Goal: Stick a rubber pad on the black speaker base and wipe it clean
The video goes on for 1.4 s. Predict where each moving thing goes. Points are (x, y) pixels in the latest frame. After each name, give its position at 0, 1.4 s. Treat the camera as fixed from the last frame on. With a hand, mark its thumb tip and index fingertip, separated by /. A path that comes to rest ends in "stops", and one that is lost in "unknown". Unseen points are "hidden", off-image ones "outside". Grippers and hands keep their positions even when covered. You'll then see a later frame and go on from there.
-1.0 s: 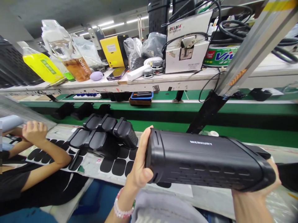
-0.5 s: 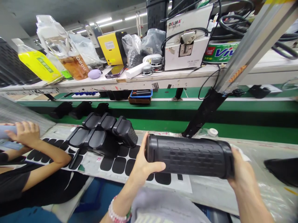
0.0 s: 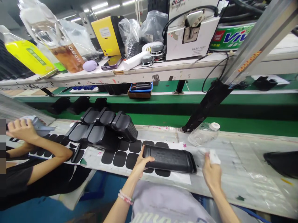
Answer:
black Merkury speaker with handle: (169, 160) (189, 153)
white wiping cloth: (214, 157) (252, 157)
left hand: (153, 158)/(144, 145) (158, 152)/(147, 132)
right hand: (199, 153)/(194, 155) (259, 156)/(252, 160)

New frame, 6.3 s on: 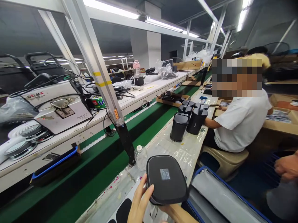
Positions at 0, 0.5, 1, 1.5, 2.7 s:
black Merkury speaker with handle: hidden (144, 197) (140, 206) (130, 204) (121, 205)
white wiping cloth: hidden (173, 164) (165, 161) (165, 164) (149, 207)

